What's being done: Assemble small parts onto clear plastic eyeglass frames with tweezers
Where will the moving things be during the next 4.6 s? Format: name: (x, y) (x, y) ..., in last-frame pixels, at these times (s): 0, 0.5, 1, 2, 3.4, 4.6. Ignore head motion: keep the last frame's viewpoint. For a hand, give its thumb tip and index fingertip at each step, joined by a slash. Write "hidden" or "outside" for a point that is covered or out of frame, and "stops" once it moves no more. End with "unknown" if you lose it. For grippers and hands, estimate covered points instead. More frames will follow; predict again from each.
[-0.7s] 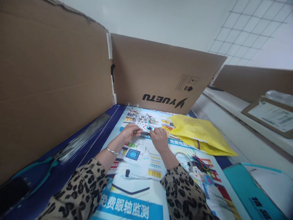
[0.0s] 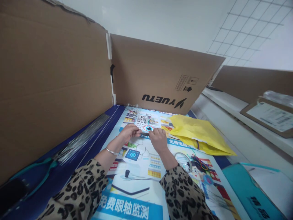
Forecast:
right hand: (151, 133)/(151, 134) (151, 133)/(151, 134) (151, 133)/(151, 135) (147, 138)/(150, 138) (149, 134)/(148, 134) (148, 136)/(148, 137)

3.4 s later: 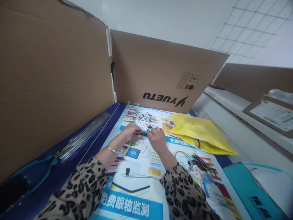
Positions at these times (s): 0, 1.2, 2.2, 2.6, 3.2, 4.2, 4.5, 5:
small yellow-handled pliers: (146, 134) (147, 134) (151, 135) (152, 137) (154, 142) (155, 141) stops
small thin silvery frame piece: (140, 132) (141, 131) (142, 130) (144, 132) (142, 140) (143, 137) stops
left hand: (142, 130)/(140, 129) (142, 129)/(140, 128) (141, 130)/(141, 131) (143, 131)/(143, 133) (140, 139)/(138, 140) (143, 135)/(141, 136) (144, 137)/(142, 138) (144, 139)/(143, 140)
right hand: (149, 133)/(149, 132) (149, 134)/(149, 135) (151, 136)/(153, 136) (152, 138)/(154, 139) (156, 143)/(156, 144) (153, 141)/(156, 143) stops

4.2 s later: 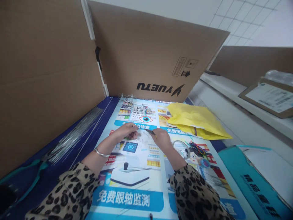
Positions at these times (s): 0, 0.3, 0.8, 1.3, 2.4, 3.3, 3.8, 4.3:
left hand: (139, 129)/(137, 129) (140, 130)/(139, 132) (140, 132)/(140, 134) (140, 131)/(139, 132) (139, 130)/(141, 132) (141, 131)/(140, 133) (140, 129)/(140, 131) (143, 133)/(142, 135)

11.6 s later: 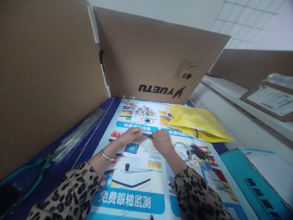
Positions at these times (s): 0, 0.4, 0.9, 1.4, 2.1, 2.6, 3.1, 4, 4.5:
right hand: (153, 137)/(153, 137) (153, 138)/(153, 136) (155, 137)/(154, 137) (155, 138)/(153, 138) (155, 136)/(155, 136) (155, 137)/(154, 138) (156, 137)/(155, 135) (155, 137)/(154, 135) (150, 136)/(148, 133)

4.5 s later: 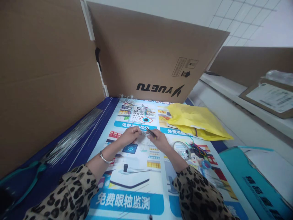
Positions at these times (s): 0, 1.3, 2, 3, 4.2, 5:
small yellow-handled pliers: (152, 134) (152, 132) (155, 128) (153, 131) (155, 131) (151, 134)
left hand: (141, 133)/(140, 135) (141, 136)/(142, 139) (146, 136)/(147, 133) (143, 131)/(141, 134) (144, 135)/(142, 137) (145, 134)/(142, 136)
right hand: (149, 136)/(147, 133) (152, 137)/(151, 138) (151, 133)/(151, 134) (150, 132)/(150, 133) (150, 133)/(150, 131) (147, 136)/(148, 138)

